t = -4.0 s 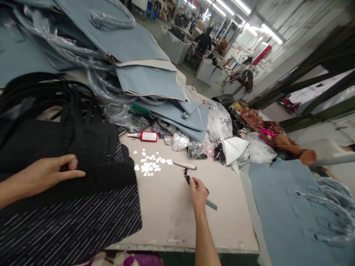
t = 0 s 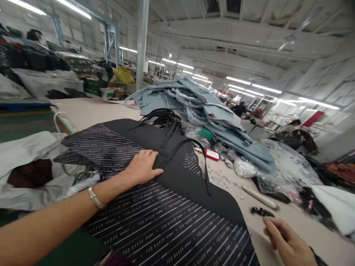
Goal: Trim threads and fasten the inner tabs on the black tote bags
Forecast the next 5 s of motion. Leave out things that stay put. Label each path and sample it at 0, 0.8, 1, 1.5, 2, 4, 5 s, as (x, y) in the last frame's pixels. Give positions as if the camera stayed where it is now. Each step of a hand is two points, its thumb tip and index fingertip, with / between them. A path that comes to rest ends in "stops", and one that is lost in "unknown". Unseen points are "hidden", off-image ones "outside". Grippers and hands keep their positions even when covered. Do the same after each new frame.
black striped tote bag panel with handle: (169, 194) (169, 204) (172, 206) (186, 213) (185, 214) (181, 215) (206, 228)
right hand: (263, 221)/(263, 229) (192, 202)/(188, 202) (193, 200)/(190, 200) (193, 199)/(190, 199) (195, 203)/(195, 204) (189, 211)/(198, 194) (222, 257)/(207, 240)

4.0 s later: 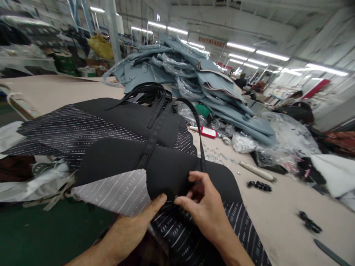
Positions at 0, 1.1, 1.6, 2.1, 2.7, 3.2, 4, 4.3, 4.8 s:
black striped tote bag panel with handle: (169, 199) (196, 215) (192, 202) (183, 190) (186, 198) (181, 195) (185, 198) (186, 200) (186, 201)
cream-handled pointed tool: (257, 171) (257, 171) (257, 171) (257, 171) (257, 171) (257, 171) (257, 171) (255, 168) (284, 168)
right hand: (178, 195)/(190, 175) (215, 236)/(200, 220) unknown

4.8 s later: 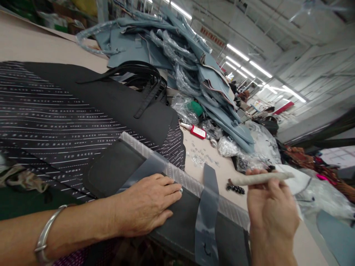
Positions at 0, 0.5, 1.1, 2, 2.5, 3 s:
black striped tote bag panel with handle: (169, 207) (163, 205) (161, 203) (164, 199) (163, 201) (163, 202)
cream-handled pointed tool: (261, 178) (211, 202) (215, 200) (216, 200) (195, 168) (187, 166)
left hand: (174, 215)/(184, 200) (173, 216)/(183, 198) (173, 214)/(179, 201) (173, 214)/(175, 204) stops
right hand: (271, 175)/(274, 174) (234, 187)/(228, 206) (226, 181)/(222, 200) (217, 178)/(209, 200) (179, 149)/(185, 170) (170, 153)/(178, 172)

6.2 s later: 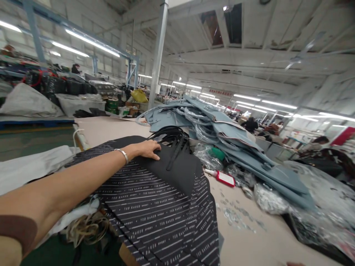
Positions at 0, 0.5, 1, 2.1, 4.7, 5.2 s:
black striped tote bag panel with handle: (153, 181) (150, 184) (137, 220) outside outside outside
left hand: (158, 158)/(160, 151) (153, 163)/(155, 153) (175, 180)/(173, 172) (183, 238)/(190, 236) outside unknown

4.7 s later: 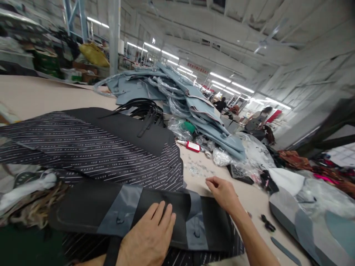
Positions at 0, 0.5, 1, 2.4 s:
right hand: (208, 182)/(205, 183) (173, 197)/(171, 202) (170, 197)/(173, 197) (169, 188)/(169, 197)

